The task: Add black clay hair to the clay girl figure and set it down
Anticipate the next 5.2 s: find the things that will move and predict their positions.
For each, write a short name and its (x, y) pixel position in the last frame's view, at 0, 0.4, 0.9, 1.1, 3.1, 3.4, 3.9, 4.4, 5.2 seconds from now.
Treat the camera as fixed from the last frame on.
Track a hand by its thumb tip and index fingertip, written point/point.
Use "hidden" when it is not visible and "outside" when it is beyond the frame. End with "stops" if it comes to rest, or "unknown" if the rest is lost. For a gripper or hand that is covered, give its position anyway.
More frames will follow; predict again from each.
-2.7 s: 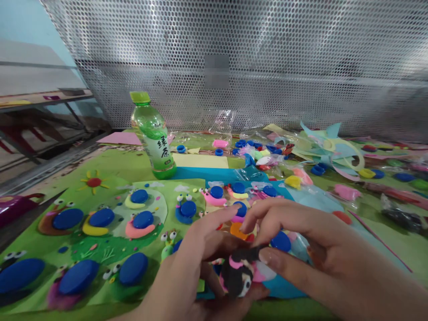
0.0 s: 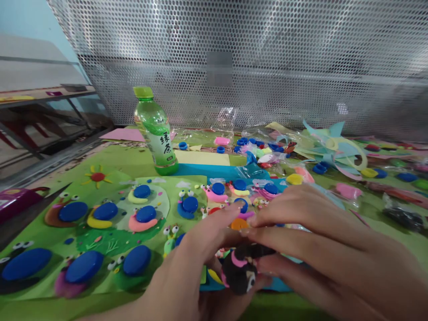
clay girl figure with black hair: (245, 268) (242, 265) (243, 266) (242, 265) (249, 281) (246, 275) (256, 253) (252, 247) (257, 253)
left hand: (245, 273)/(245, 236) (253, 272)/(243, 236) (257, 281)/(245, 220) (263, 276)/(249, 206) (247, 285)/(262, 241) (240, 278)/(242, 241) (262, 256)/(234, 197) (254, 239)/(238, 196) (258, 250)/(237, 197)
right hand: (258, 254)/(250, 240) (262, 248)/(247, 229) (277, 246)/(256, 252) (257, 256)/(248, 238) (276, 259)/(270, 264) (276, 287)/(274, 268) (262, 219)/(249, 226) (257, 210)/(248, 226) (255, 229)/(249, 229)

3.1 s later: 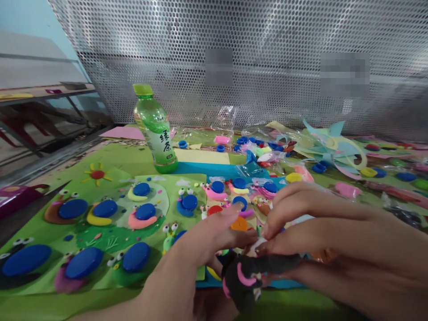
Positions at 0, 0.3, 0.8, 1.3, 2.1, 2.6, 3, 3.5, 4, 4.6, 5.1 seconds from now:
clay girl figure with black hair: (246, 276) (243, 271) (254, 250) (250, 244) (255, 250) (251, 249) (257, 253) (255, 247) (257, 244) (254, 243) (259, 246)
left hand: (245, 281)/(260, 237) (238, 274)/(240, 238) (260, 252)/(233, 194) (252, 236)/(236, 194) (255, 247)/(235, 195) (264, 257)/(236, 199) (266, 262)/(237, 201) (261, 253)/(231, 195) (262, 245)/(236, 194) stops
right hand: (274, 254)/(267, 260) (272, 282)/(271, 264) (260, 216)/(247, 223) (255, 208)/(247, 224) (253, 226)/(248, 226) (260, 237)/(250, 227) (258, 232)/(257, 226) (258, 223)/(261, 227) (253, 227)/(245, 216) (258, 213)/(240, 208) (255, 225)/(252, 228)

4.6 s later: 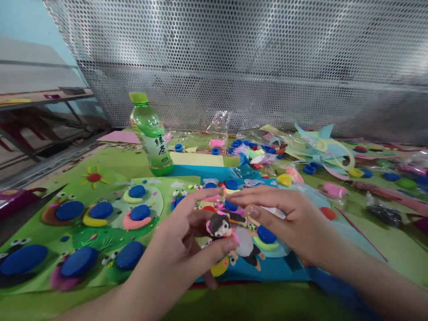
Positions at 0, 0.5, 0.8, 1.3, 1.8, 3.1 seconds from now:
clay girl figure with black hair: (235, 237) (241, 241) (243, 241) (238, 240) (240, 239) (229, 221)
left hand: (243, 238)/(222, 193) (244, 239)/(223, 192) (245, 240)/(225, 193) (245, 239)/(222, 192) (241, 241)/(227, 195) (230, 231)/(209, 177)
right hand: (240, 210)/(226, 206) (237, 221)/(236, 224) (237, 217)/(243, 228) (236, 220)/(232, 215) (240, 213)/(227, 208) (236, 235)/(232, 224)

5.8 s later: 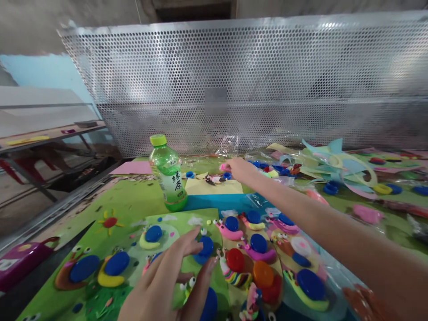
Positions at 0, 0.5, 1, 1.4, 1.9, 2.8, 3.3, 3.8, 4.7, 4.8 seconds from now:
clay girl figure with black hair: (216, 179) (215, 179) (212, 178) (215, 176) (214, 185) (211, 185) stops
right hand: (225, 173)/(226, 169) (217, 180)/(218, 173) (214, 177)/(215, 174) (216, 174)/(217, 172) (215, 178)/(215, 176) (211, 181)/(211, 179) (209, 180)/(208, 178) (210, 189)/(211, 183) (211, 190)/(212, 186) (211, 190)/(212, 187)

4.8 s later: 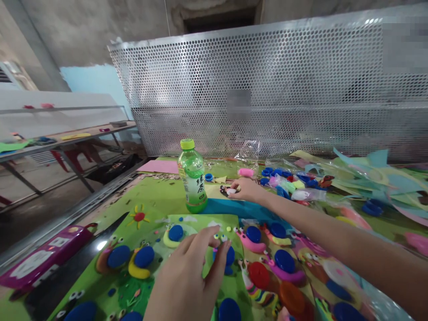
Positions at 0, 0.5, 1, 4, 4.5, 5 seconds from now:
right hand: (230, 195)/(231, 191) (230, 192)/(230, 187) (229, 193)/(228, 186) (217, 177)/(218, 175) (217, 180)/(219, 177) (219, 181)/(221, 180)

